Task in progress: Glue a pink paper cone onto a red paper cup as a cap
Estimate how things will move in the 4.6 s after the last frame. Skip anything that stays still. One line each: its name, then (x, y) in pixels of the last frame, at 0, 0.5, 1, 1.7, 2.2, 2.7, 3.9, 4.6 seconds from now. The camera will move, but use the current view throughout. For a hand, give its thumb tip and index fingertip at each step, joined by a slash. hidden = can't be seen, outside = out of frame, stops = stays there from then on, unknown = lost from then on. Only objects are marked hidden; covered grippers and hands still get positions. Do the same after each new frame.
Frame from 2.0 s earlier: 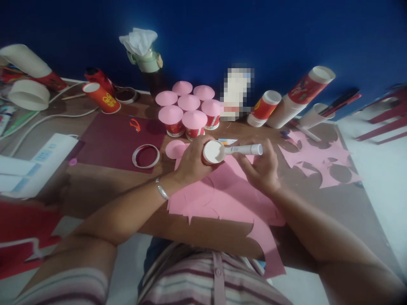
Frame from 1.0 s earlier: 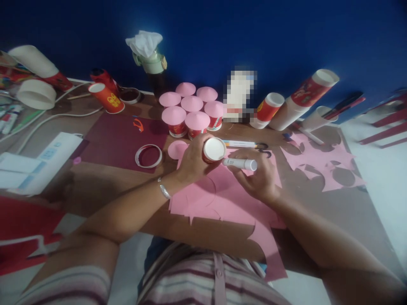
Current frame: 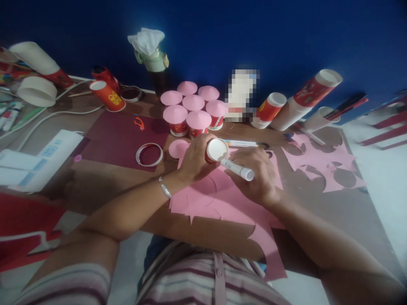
red paper cup: (216, 152) (218, 152) (219, 153) (219, 154) (222, 156) (221, 158) (223, 170) (224, 170)
white glue stick: (237, 169) (236, 170) (234, 173) (230, 177) (261, 139) (254, 141) (246, 154) (247, 151)
left hand: (226, 158)/(216, 141) (225, 158)/(218, 144) (222, 157)/(219, 144) (223, 157)/(220, 145) (229, 173)/(224, 143) (226, 170)/(227, 148) (230, 184)/(225, 166) (229, 184)/(227, 165)
right hand: (226, 169)/(230, 165) (225, 170)/(230, 167) (223, 171)/(227, 169) (221, 175)/(225, 174) (255, 140)/(258, 139) (252, 140)/(251, 140) (231, 160)/(237, 151) (234, 157)/(238, 149)

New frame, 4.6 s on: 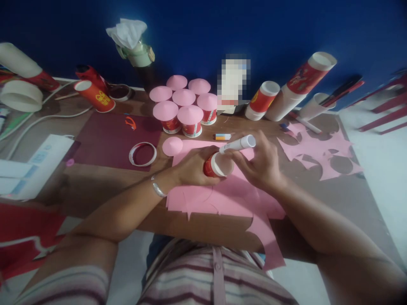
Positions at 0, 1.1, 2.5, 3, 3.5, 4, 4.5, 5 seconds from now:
red paper cup: (218, 165) (218, 165) (216, 160) (213, 155) (213, 155) (212, 153) (212, 156) (225, 174)
white glue stick: (238, 144) (240, 143) (245, 139) (247, 140) (246, 140) (250, 140) (251, 131) (249, 127)
left hand: (224, 179)/(221, 160) (223, 178)/(222, 157) (220, 171)/(219, 148) (220, 165)/(216, 142) (218, 165)/(215, 142) (220, 163)/(213, 141) (225, 174)/(220, 146) (229, 192)/(233, 165)
right hand: (226, 151)/(229, 142) (224, 150)/(230, 141) (230, 142)/(237, 139) (231, 142)/(242, 139) (231, 142)/(241, 139) (232, 142)/(243, 137) (237, 133)/(245, 133) (244, 126)/(250, 126)

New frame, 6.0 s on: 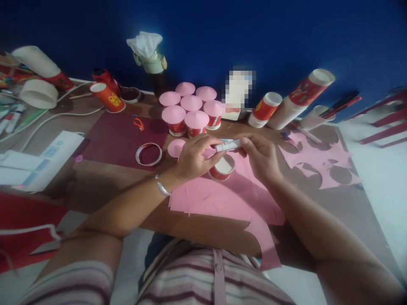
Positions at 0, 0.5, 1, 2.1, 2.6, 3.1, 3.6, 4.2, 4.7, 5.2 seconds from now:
white glue stick: (230, 146) (227, 145) (226, 144) (228, 144) (229, 146) (230, 145) (235, 140) (234, 138) (243, 127) (235, 136)
left hand: (225, 151)/(224, 145) (220, 148)/(220, 146) (220, 148)/(218, 146) (225, 156)/(222, 135) (222, 154)/(224, 138) (218, 149)/(224, 137) (217, 152)/(230, 138) (213, 147)/(229, 134) (204, 159)/(221, 154) (214, 147)/(211, 136)
right hand: (242, 136)/(233, 141) (237, 143)/(233, 137) (238, 148)/(240, 142) (235, 148)/(237, 140) (237, 146)/(234, 145) (236, 146)/(232, 145) (244, 139)/(239, 147) (242, 137)/(238, 144) (250, 131)/(250, 136) (242, 137)/(243, 136)

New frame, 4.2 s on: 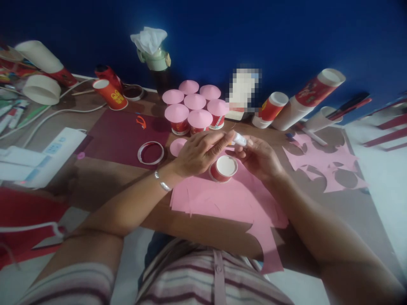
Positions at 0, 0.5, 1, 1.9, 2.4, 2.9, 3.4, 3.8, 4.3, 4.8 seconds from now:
white glue stick: (240, 139) (249, 127) (239, 136) (233, 148) (239, 135) stops
pink paper cone: (178, 147) (178, 147) (178, 147) (178, 147) (178, 147) (178, 147) (178, 147) (178, 147) hidden (275, 167)
clear glue stick cap: hidden hidden (214, 143) (220, 147) (230, 135) stops
left hand: (216, 147)/(234, 134) (207, 159)/(224, 154) (217, 147)/(214, 136) (221, 152)/(216, 139) (212, 148)/(226, 137) (215, 159)/(225, 152) (177, 154)/(184, 136) (174, 150)/(182, 134) (189, 134)/(196, 133) (255, 172)/(259, 164)
right hand: (247, 138)/(242, 145) (255, 132)/(255, 137) (247, 137)/(247, 137) (237, 148)/(235, 145) (249, 139)/(245, 134) (248, 138)/(242, 134) (251, 144)/(244, 138) (256, 147)/(250, 141) (260, 149)/(256, 143) (277, 152)/(267, 169)

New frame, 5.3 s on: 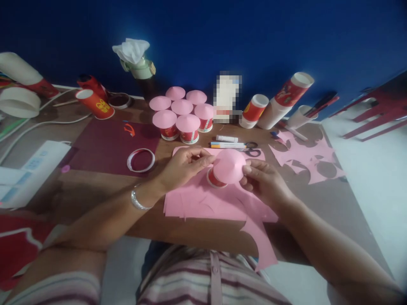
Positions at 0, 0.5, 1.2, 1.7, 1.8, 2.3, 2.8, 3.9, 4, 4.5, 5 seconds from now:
pink paper cone: (230, 166) (225, 170) (224, 169) (221, 166) stops
left hand: (218, 158)/(212, 165) (221, 172)/(206, 174) (220, 169)/(207, 173) (214, 165)/(205, 167) (214, 165)/(204, 167) (213, 166)/(204, 167) (212, 166)/(200, 167) (214, 171)/(202, 171) (214, 171)/(201, 171) (213, 164)/(203, 170) (215, 165)/(200, 171)
right hand: (243, 167)/(245, 176) (235, 170)/(241, 180) (235, 169)/(237, 177) (229, 171)/(232, 177) (230, 171)/(232, 177) (230, 171)/(232, 176) (229, 168)/(233, 173) (227, 175)/(233, 179) (227, 174)/(232, 178) (230, 164)/(233, 174) (229, 163)/(233, 172)

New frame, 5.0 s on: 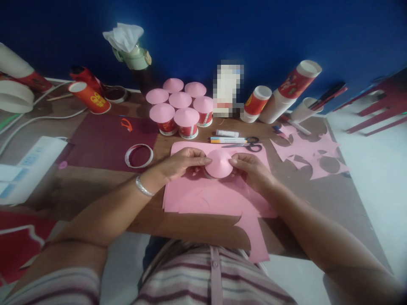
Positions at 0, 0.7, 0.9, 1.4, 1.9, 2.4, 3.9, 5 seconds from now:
left hand: (215, 161)/(199, 167) (216, 163)/(202, 167) (214, 162)/(203, 159) (217, 171)/(222, 150) (216, 153)/(217, 144) (219, 148)/(214, 150) (222, 174)/(229, 143) (216, 162)/(221, 137)
right hand: (229, 159)/(234, 168) (228, 162)/(232, 169) (230, 159)/(232, 158) (221, 170)/(220, 152) (222, 168)/(220, 149) (220, 170)/(220, 148) (223, 171)/(222, 147) (225, 174)/(226, 145)

